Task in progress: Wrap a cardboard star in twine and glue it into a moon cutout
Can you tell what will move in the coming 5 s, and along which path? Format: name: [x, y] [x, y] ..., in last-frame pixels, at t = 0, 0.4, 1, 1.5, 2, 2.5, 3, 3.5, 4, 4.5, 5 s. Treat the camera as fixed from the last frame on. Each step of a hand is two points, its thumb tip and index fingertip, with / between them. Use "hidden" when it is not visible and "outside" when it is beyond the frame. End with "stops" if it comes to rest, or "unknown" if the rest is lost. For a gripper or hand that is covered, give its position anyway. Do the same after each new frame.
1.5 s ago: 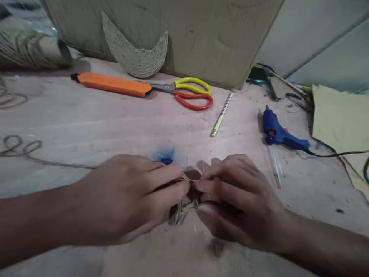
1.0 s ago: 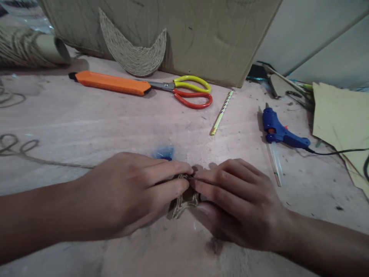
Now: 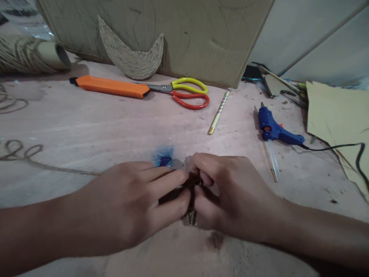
loose strand of jute twine: [43, 166] [47, 166] [51, 168] [52, 168] [49, 170] [48, 168] [51, 165] [55, 163] [49, 167] [52, 166] [53, 166]
left hand: [181, 206]/[182, 202] [178, 203]/[180, 203] [180, 203]/[190, 196] [167, 207]/[183, 208] [182, 207]/[176, 212] [181, 208]/[179, 203] [180, 210]/[187, 198] [172, 206]/[181, 201] [178, 205]/[178, 199] [176, 199]/[175, 204] [180, 203]/[177, 203]
right hand: [199, 188]/[206, 190] [199, 191]/[200, 190] [202, 191]/[203, 191] [199, 192]/[198, 191] [198, 188]/[198, 192] [221, 198]/[205, 189] [218, 209]/[199, 191] [219, 204]/[197, 187] [215, 210]/[197, 185] [209, 219]/[200, 214] [206, 223]/[201, 215]

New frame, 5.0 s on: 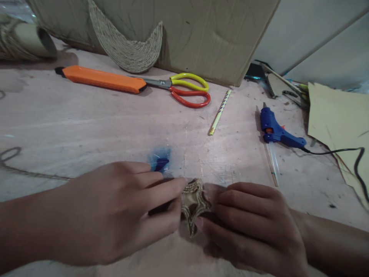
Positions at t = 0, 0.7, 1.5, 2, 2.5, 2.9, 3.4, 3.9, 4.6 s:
loose strand of jute twine: [26, 172] [29, 172] [30, 174] [30, 174] [28, 175] [22, 175] [25, 175] [23, 174] outside
left hand: [177, 212]/[174, 208] [173, 212]/[175, 208] [174, 210]/[173, 207] [173, 212]/[172, 209] [177, 212]/[169, 209] [176, 215]/[170, 210] [177, 209]/[165, 211] [175, 213]/[166, 213] [170, 204]/[182, 199]
right hand: [204, 231]/[199, 223] [205, 229]/[198, 222] [204, 228]/[200, 223] [205, 230]/[198, 222] [207, 231]/[197, 225] [219, 233]/[200, 214] [213, 223]/[199, 212] [215, 219]/[197, 208] [208, 213]/[189, 194]

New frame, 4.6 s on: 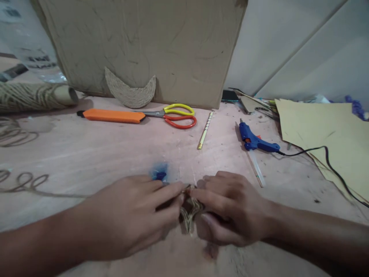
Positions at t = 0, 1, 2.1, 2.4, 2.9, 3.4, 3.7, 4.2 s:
twine-wrapped cardboard star: [190, 206] [173, 200] [183, 199] stops
blue hot glue gun: [254, 141] [249, 132] [241, 196] [239, 217] [232, 219] [229, 220] [231, 220] [232, 217]
loose strand of jute twine: [45, 194] [27, 189] [45, 190] [48, 189] [47, 190] [51, 189] stops
left hand: [171, 211]/[181, 207] [161, 203]/[169, 208] [164, 201]/[176, 189] [168, 195]/[174, 190] [166, 185]/[176, 190] [164, 182]/[176, 192] [169, 187]/[173, 193] [169, 185]/[172, 192]
right hand: [204, 216]/[186, 201] [251, 143]/[244, 130] [233, 207]/[221, 194] [215, 213]/[219, 200] [219, 205]/[215, 202] [218, 205]/[218, 205] [216, 206]/[218, 206] [213, 210]/[220, 205]

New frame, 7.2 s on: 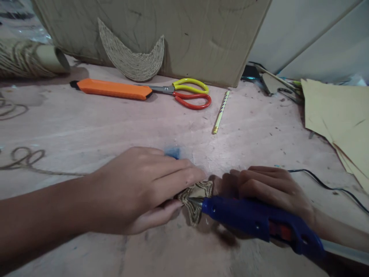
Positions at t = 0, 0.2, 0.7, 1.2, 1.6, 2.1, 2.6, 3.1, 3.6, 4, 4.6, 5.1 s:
twine-wrapped cardboard star: [195, 198] [196, 202] [200, 216] [200, 220] [201, 218] [201, 217] [202, 217] [195, 202] [194, 198] [193, 201] [192, 203] [190, 205]
blue hot glue gun: [259, 222] [262, 219] [268, 223] [266, 220] [268, 212] [275, 215] [270, 214] [273, 132] [273, 122] stops
loose strand of jute twine: [43, 171] [45, 171] [53, 179] [54, 180] [54, 181] [57, 180] [60, 181] [42, 183] [37, 181] [45, 175] [36, 174] [39, 174]
left hand: [184, 194]/[203, 180] [182, 199]/[206, 187] [189, 191]/[201, 187] [189, 215]/[186, 214] [188, 214]/[190, 209] [190, 213]/[192, 207] [194, 214]/[192, 205] [180, 188]/[206, 180] [181, 191]/[176, 195] [188, 180]/[177, 192] [184, 181]/[173, 199] [188, 184]/[185, 194]
right hand: [230, 204]/[246, 207] [250, 211]/[254, 212] [230, 219]/[258, 218] [242, 227]/[255, 219] [234, 217]/[249, 218] [246, 229]/[252, 226] [266, 243]/[254, 235] [274, 143]/[266, 137] [239, 165]/[226, 153] [202, 213]/[204, 196] [202, 216]/[198, 200] [202, 216]/[197, 200]

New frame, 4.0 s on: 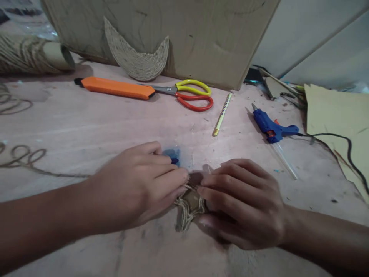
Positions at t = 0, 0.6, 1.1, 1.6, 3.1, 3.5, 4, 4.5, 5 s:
twine-wrapped cardboard star: [190, 203] [189, 205] [188, 206] [187, 207] [189, 207] [187, 212] [185, 215] [189, 204] [191, 205]
loose strand of jute twine: [46, 172] [38, 171] [41, 171] [43, 172] [43, 172] [45, 172] [49, 171] [62, 167] [70, 168]
left hand: [186, 182]/[175, 193] [183, 183]/[170, 199] [186, 186]/[183, 195] [183, 186]/[178, 197] [179, 182]/[171, 197] [184, 181]/[175, 193] [184, 183]/[171, 193] [185, 179]/[173, 181] [186, 184]/[176, 198]
right hand: [199, 215]/[202, 199] [199, 218]/[195, 202] [199, 218]/[195, 202] [201, 218]/[190, 200] [208, 228]/[189, 204] [206, 223]/[187, 208] [202, 227]/[189, 200] [205, 216]/[193, 187] [207, 222]/[192, 196]

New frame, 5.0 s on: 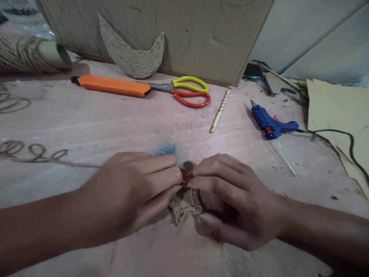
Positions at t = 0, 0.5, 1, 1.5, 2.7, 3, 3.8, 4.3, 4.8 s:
loose strand of jute twine: [62, 162] [62, 163] [62, 163] [62, 161] [60, 160] [59, 160] [56, 161] stops
left hand: [180, 180]/[171, 194] [181, 180]/[172, 190] [174, 174]/[170, 185] [179, 178]/[174, 190] [184, 189]/[161, 198] [182, 187]/[163, 195] [180, 184]/[168, 193] [174, 194]/[168, 201] [168, 201]/[171, 197]
right hand: [201, 218]/[186, 192] [197, 219]/[187, 190] [194, 217]/[190, 193] [194, 218]/[190, 191] [195, 215]/[191, 194] [195, 215]/[189, 193] [196, 213]/[186, 194] [199, 211]/[189, 194] [199, 210]/[188, 195]

